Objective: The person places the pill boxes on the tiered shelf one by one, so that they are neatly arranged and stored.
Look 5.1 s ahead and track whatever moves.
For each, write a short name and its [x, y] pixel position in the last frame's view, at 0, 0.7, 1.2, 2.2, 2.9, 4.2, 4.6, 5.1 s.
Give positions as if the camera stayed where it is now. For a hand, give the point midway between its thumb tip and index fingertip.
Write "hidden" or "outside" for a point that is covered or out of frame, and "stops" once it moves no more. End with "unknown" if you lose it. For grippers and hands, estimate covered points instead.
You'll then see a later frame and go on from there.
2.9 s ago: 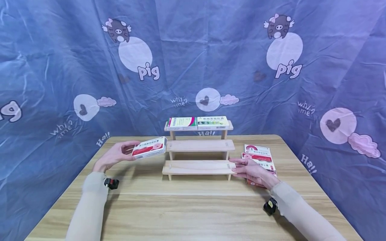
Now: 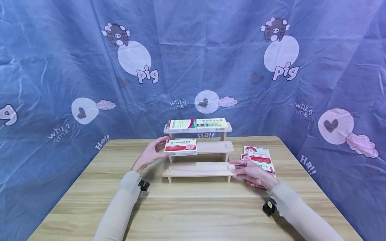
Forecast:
red pill box: [253, 184] [253, 184] [253, 184] [253, 184] [253, 184] [253, 184] [263, 179] [262, 180]
left hand: [171, 147] [172, 150] [171, 150] [169, 146] [162, 152] [168, 170] stops
right hand: [236, 169] [237, 169] [236, 169] [236, 169] [248, 163] [274, 180] [278, 182] [279, 185]

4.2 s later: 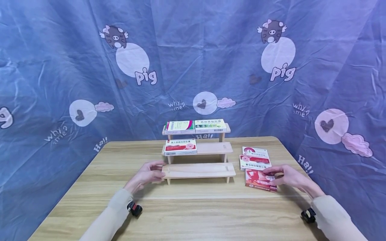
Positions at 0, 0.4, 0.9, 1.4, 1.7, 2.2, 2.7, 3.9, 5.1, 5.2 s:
red pill box: [261, 180] [261, 180] [260, 181] [258, 181] [257, 179] [253, 173] [250, 167] [233, 153] [216, 147] [215, 147]
right hand: [272, 180] [276, 182] [276, 185] [275, 184] [274, 182] [271, 176] [267, 169] [250, 156] [232, 149] [231, 149]

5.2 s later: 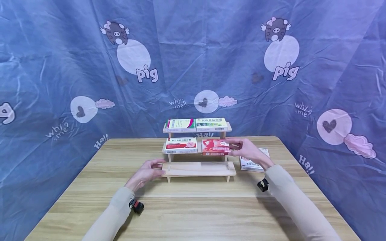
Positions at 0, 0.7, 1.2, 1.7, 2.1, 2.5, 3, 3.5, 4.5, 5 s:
right hand: [232, 148] [229, 148] [228, 147] [228, 147] [232, 145] [241, 145] [252, 149] [261, 155] [271, 164] [271, 167]

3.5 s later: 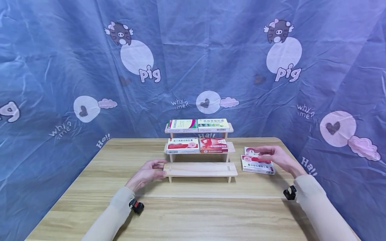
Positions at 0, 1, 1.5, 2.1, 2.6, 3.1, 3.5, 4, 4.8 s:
red and white pill box: [258, 165] [257, 164] [256, 166] [255, 166] [256, 169] [252, 170] [242, 170] [230, 169] [220, 170]
right hand: [262, 156] [273, 166] [272, 169] [272, 169] [275, 170] [272, 171] [262, 172] [249, 171] [239, 171]

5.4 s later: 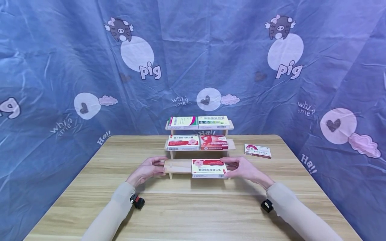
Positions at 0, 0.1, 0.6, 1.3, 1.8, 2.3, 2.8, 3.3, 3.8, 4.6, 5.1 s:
red and white pill box: [209, 169] [209, 169] [203, 167] [194, 167] [186, 166] stops
right hand: [227, 170] [226, 169] [221, 169] [210, 168] [202, 167] [200, 166] [199, 166] [204, 166] [216, 164] [242, 159] [256, 155]

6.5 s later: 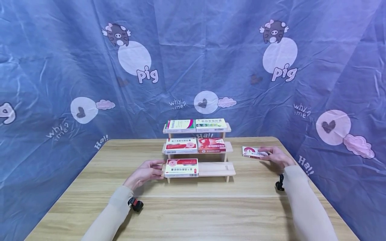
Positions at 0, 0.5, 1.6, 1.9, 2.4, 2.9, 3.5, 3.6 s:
white pill box with red arcs: [255, 153] [253, 154] [250, 158] [250, 160] [246, 164] [242, 165] [235, 165] [234, 165]
right hand: [265, 157] [264, 160] [263, 163] [265, 165] [263, 168] [258, 169] [253, 169] [251, 170]

